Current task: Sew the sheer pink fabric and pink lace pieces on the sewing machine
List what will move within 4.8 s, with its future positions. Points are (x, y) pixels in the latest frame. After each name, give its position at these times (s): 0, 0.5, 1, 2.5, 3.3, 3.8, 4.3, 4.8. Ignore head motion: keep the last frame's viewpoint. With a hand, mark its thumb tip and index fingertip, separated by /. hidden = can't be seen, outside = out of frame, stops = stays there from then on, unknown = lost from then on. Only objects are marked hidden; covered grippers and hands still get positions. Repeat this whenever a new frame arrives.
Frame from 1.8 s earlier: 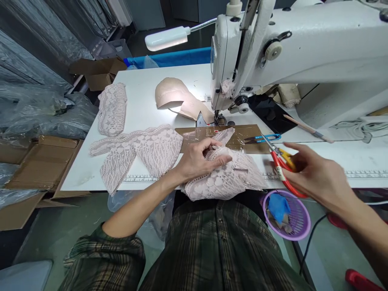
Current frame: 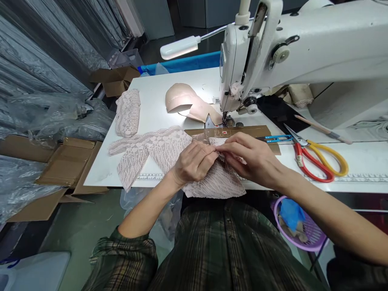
pink lace piece: (216, 176) (216, 176) (217, 170) (212, 166) stops
left hand: (214, 158)/(221, 159) (216, 159)/(219, 159) (209, 157)/(211, 140) (240, 144)/(242, 126) (232, 149)/(231, 132) (233, 148)/(226, 135) (233, 151)/(236, 142) (228, 147)/(228, 138)
right hand: (227, 155)/(217, 154) (235, 151)/(230, 155) (245, 149)/(235, 142) (241, 138)/(238, 129) (236, 138)/(230, 132) (228, 139)/(229, 135) (231, 133)/(232, 129) (231, 144)/(224, 143)

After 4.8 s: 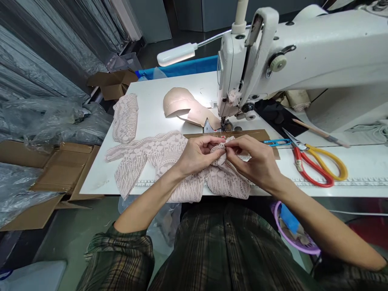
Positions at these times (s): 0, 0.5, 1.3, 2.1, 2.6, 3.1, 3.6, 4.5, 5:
red and yellow scissors: (313, 159) (313, 159) (313, 159) (313, 159) (313, 159) (313, 159) (313, 159) (309, 155) (257, 172)
pink lace piece: (210, 175) (212, 174) (219, 183) (220, 182) (215, 180) stops
left hand: (228, 153)/(227, 143) (229, 151)/(226, 133) (229, 169)/(230, 155) (222, 166)/(225, 170) (225, 164)/(228, 160) (222, 161)/(226, 160) stops
right hand: (230, 150)/(223, 149) (238, 153)/(235, 148) (235, 175)/(227, 171) (232, 161)/(230, 163) (227, 159)/(230, 162) (228, 158)/(227, 161) (226, 157)/(224, 160) (300, 161)/(315, 137) (253, 174)/(256, 163)

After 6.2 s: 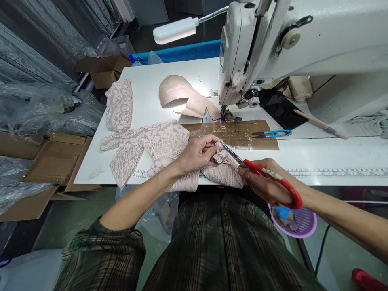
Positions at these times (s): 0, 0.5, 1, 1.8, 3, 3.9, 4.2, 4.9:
red and yellow scissors: (258, 171) (255, 172) (255, 170) (253, 167) (284, 154) (289, 143) stops
left hand: (222, 150)/(225, 148) (223, 150)/(227, 145) (222, 149)/(225, 140) (221, 149)/(222, 150) (221, 154)/(228, 148) (225, 140)/(223, 131) stops
right hand: (241, 176)/(254, 184) (253, 172)/(255, 170) unknown

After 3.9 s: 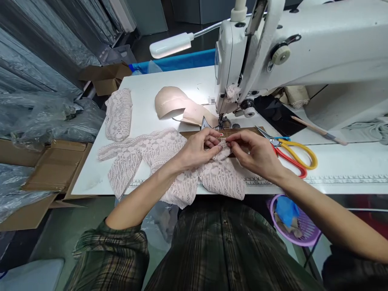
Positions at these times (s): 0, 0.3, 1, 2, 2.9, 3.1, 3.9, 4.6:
right hand: (233, 146)/(227, 144) (234, 146)/(228, 145) (228, 147)/(227, 151) (228, 147)/(228, 150) (230, 143)/(225, 141) (224, 142)/(222, 139) (228, 144)/(225, 144) unknown

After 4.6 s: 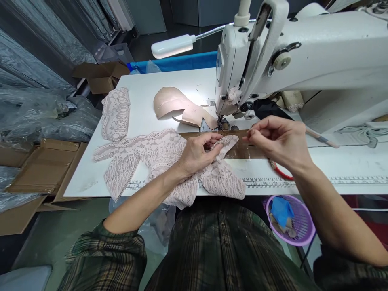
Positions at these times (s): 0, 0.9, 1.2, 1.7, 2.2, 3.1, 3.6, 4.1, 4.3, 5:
pink lace piece: (209, 173) (205, 179) (135, 190) (118, 171) (116, 138) (131, 124) stops
pink lace stack: (115, 114) (115, 114) (115, 114) (115, 117) (139, 133) (203, 175) (212, 170) (210, 168) (209, 168) (202, 176)
left hand: (224, 146)/(224, 139) (206, 177)/(212, 157) (143, 178)/(151, 149) (114, 116)/(104, 125) unknown

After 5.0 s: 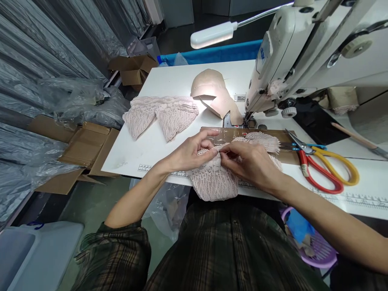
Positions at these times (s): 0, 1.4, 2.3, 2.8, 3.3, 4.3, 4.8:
left hand: (221, 154)/(222, 135) (227, 159)/(226, 148) (226, 157)/(231, 153) (226, 156)/(230, 150) (226, 153)/(229, 144) (223, 151)/(224, 142) (224, 151)/(224, 142)
right hand: (225, 156)/(221, 157) (229, 158)/(230, 162) (229, 157)/(229, 161) (229, 157)/(229, 159) (232, 154)/(234, 158) (231, 148)/(233, 147) (227, 152)/(227, 152)

